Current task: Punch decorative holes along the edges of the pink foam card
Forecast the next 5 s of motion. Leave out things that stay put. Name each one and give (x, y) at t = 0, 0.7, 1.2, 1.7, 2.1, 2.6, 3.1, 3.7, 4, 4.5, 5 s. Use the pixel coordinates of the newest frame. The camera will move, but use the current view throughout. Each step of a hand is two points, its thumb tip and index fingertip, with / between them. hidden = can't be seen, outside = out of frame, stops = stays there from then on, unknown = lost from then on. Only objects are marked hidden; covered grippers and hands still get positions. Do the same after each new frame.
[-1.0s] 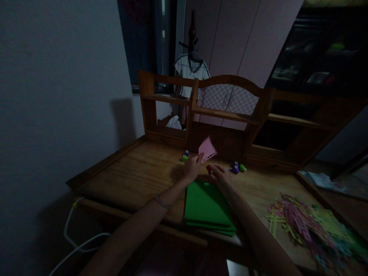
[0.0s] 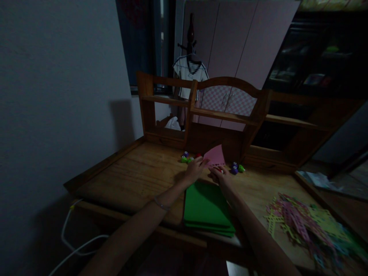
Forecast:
pink foam card: (215, 157) (215, 159) (213, 155) (213, 157) (208, 157) (207, 158) (204, 154) (203, 154) (203, 154) (204, 154) (208, 153)
red craft punch: (219, 170) (220, 170) (219, 170) (219, 170) (226, 168) (233, 167) (227, 166) (220, 171) (218, 171) (218, 171) hidden
purple craft punch: (235, 165) (235, 165) (235, 165) (235, 165) (235, 165) (235, 165) (235, 165) (235, 165) (234, 162) (236, 157) (221, 166)

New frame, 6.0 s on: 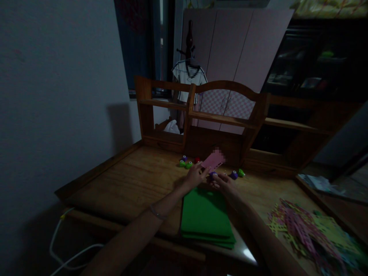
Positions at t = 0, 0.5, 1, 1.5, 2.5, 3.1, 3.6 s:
pink foam card: (213, 160) (215, 163) (215, 164) (215, 164) (208, 161) (203, 155) (210, 162)
purple craft punch: (213, 176) (213, 176) (213, 176) (214, 177) (209, 179) (216, 175) (225, 178)
left hand: (210, 169)/(211, 164) (212, 170)/(214, 169) (212, 171)/(214, 170) (213, 173)/(215, 173) (208, 165)/(210, 167) (203, 162)/(203, 171) (209, 168)/(209, 176)
right hand: (215, 175)/(211, 176) (212, 178)/(210, 175) (212, 178)/(211, 178) (213, 176)/(212, 179) (209, 180)/(208, 181) (218, 172)/(215, 176) (215, 175)/(214, 175)

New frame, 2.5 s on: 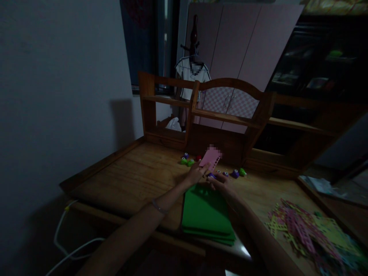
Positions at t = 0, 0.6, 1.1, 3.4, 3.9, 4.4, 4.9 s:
pink foam card: (210, 159) (205, 153) (212, 160) (199, 157) (203, 158) (208, 163) (210, 165)
purple craft punch: (211, 177) (218, 173) (227, 176) hidden (227, 169) (225, 169) (223, 168)
left hand: (210, 163)/(212, 165) (205, 160)/(205, 169) (212, 166)/(210, 174) (209, 163)/(208, 167) (208, 161)/(209, 168) (214, 167)/(213, 168) (215, 170)/(214, 169)
right hand: (211, 178)/(209, 179) (220, 170)/(216, 174) (217, 173)/(216, 173) unknown

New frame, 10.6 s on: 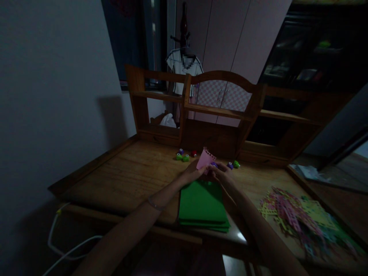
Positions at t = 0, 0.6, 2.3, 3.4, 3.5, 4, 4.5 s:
purple craft punch: (214, 165) (215, 165) (213, 166) (226, 169) stops
left hand: (208, 165)/(209, 163) (210, 166)/(208, 168) (209, 166)/(208, 167) (203, 159)/(202, 162) stops
right hand: (212, 166)/(211, 165) (213, 166)/(212, 165) (212, 166)/(211, 166) (226, 167)/(226, 168) (226, 167)/(226, 168) (225, 167)/(225, 169) (236, 166)/(240, 161)

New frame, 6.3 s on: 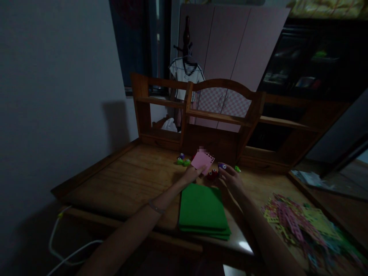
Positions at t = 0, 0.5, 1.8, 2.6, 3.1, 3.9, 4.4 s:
pink foam card: (202, 161) (206, 163) (208, 167) stops
purple craft punch: (222, 167) (215, 170) (213, 173) stops
left hand: (206, 167)/(206, 163) (209, 170)/(208, 166) (209, 174)/(209, 175) stops
right hand: (221, 169)/(220, 165) (219, 169)/(216, 167) (212, 174)/(212, 173) stops

